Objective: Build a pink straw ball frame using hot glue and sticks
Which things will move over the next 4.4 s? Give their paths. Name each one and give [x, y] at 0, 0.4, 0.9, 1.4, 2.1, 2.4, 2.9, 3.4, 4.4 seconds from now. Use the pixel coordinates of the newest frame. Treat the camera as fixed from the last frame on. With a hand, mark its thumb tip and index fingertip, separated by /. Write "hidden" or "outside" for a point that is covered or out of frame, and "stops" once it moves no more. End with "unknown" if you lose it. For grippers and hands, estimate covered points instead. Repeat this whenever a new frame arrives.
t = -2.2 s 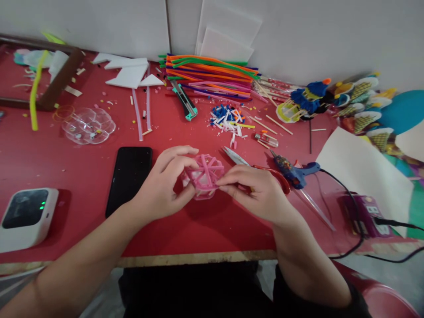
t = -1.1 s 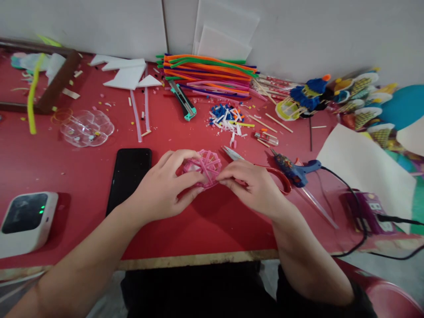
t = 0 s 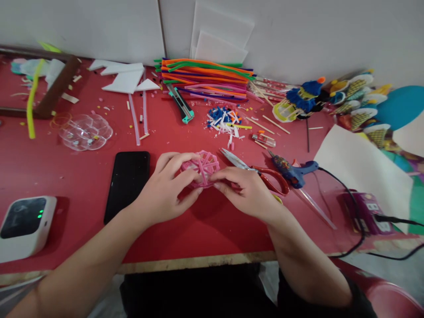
pink straw ball frame: [203, 169] [202, 169] [201, 170] [201, 171] [203, 171] [202, 174] [201, 176] [201, 179] [202, 187]
left hand: [197, 187]/[198, 182] [197, 189]/[199, 181] [192, 179]/[197, 184] [178, 166]/[185, 170] [202, 197]/[206, 183] [200, 195]/[206, 183] [197, 196]/[201, 193] [196, 195]/[197, 193] [196, 193]/[199, 196]
right hand: [216, 184]/[206, 183] [217, 184]/[207, 184] [218, 184]/[208, 185] [217, 185]/[208, 186] [216, 185]/[208, 187] [214, 190]/[204, 192] [208, 193]/[211, 196] [214, 189]/[210, 181] [215, 192]/[205, 188]

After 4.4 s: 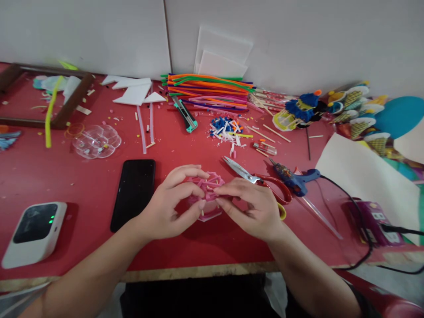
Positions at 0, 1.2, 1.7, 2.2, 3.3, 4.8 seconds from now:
pink straw ball frame: [207, 194] [204, 176] [205, 176] [204, 176] [202, 175] [222, 160]
left hand: [200, 200]/[203, 203] [196, 187]/[198, 190] [193, 186]/[195, 189] [193, 188]/[193, 192] [183, 152]/[191, 145] [221, 189]/[205, 176]
right hand: [219, 200]/[210, 195] [219, 190]/[209, 190] [220, 189]/[210, 190] [219, 189]/[210, 190] [216, 186]/[208, 188] [234, 177]/[227, 176]

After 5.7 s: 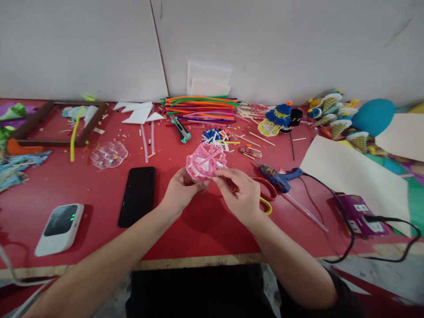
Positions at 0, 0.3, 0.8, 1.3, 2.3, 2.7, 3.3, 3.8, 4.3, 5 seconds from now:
pink straw ball frame: [206, 163] [211, 159] [212, 158] [211, 159] [217, 157] [207, 161] [208, 163] [204, 166] [200, 171] [199, 171]
left hand: [215, 183]/[201, 172] [202, 174]/[191, 172] [192, 169]/[186, 169] [190, 166]/[189, 170] [184, 158]/[180, 164] [207, 136]/[206, 138] [198, 137]/[210, 135] [179, 145]/[187, 137] [176, 167]/[176, 164] [174, 160]/[172, 153]
right hand: [217, 177]/[212, 177] [221, 173]/[217, 173] [222, 172]/[219, 172] [222, 174]/[216, 174] [228, 172]/[220, 169] [223, 182]/[216, 181] [220, 179]/[213, 178] [216, 182]/[209, 181] [212, 185]/[205, 184] [211, 184]/[205, 183]

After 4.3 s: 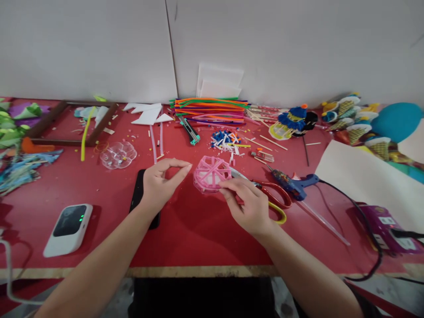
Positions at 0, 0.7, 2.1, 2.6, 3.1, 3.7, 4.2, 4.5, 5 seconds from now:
pink straw ball frame: [212, 174] [211, 175] [211, 175] [211, 175] [211, 175] [208, 180] [203, 184] [204, 180] [205, 179]
left hand: [187, 169]/[187, 166] [185, 162]/[182, 155] [186, 163]/[183, 161] [175, 156]/[175, 171] [209, 141]/[212, 130] [209, 199]/[212, 178] [200, 197]/[202, 170] [197, 193]/[201, 189] [197, 194]/[205, 191]
right hand: [224, 189]/[217, 189] [224, 188]/[217, 187] [225, 188]/[217, 186] [223, 188]/[214, 186] [222, 187]/[213, 186] [219, 191]/[211, 191] [218, 194]/[208, 194] [218, 193]/[209, 193] [219, 191]/[211, 186]

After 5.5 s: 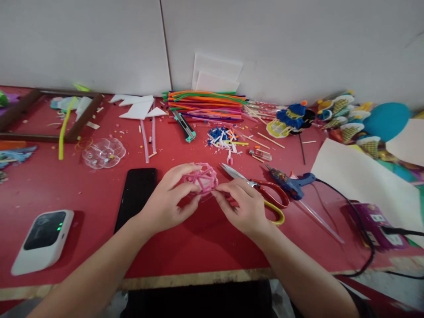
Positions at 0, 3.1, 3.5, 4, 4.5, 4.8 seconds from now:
blue hot glue gun: [290, 184] [264, 187] [254, 204] [251, 213] stops
left hand: [196, 194]/[200, 194] [185, 184]/[188, 185] [191, 191]/[194, 190] stops
right hand: [217, 192]/[214, 193] [252, 191]/[251, 180] [241, 201]/[236, 197] [242, 217]/[235, 205] [242, 213]/[236, 204] [243, 212]/[236, 206]

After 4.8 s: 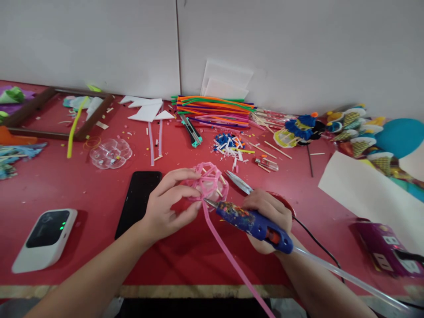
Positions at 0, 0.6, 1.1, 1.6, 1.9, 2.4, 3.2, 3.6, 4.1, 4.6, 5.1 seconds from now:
pink straw ball frame: [209, 185] [209, 185] [210, 186] [209, 185] [209, 184] [209, 183] [208, 183] [207, 183] [202, 182] [203, 181] [198, 181]
blue hot glue gun: [253, 224] [254, 226] [254, 228] [257, 224] [260, 222] [265, 221] [266, 218] [266, 222] [281, 187] [309, 207] [309, 207]
left hand: [197, 199]/[199, 198] [198, 198]/[200, 199] [199, 200]/[200, 199] [196, 199]/[199, 198] [196, 198]/[199, 197] [196, 198]/[198, 197] [197, 199]/[198, 198] [195, 198]/[198, 197] [192, 191]/[195, 191] [194, 193]/[197, 193] [199, 193]/[200, 191]
right hand: [249, 224]/[243, 217] [251, 229]/[245, 217] [254, 237]/[245, 219] [253, 226]/[249, 217] [254, 225]/[250, 216] [255, 220]/[252, 214] [253, 217]/[251, 209] [256, 224]/[250, 212] [290, 198]/[279, 182] [313, 182]/[295, 178] [215, 201]/[208, 200]

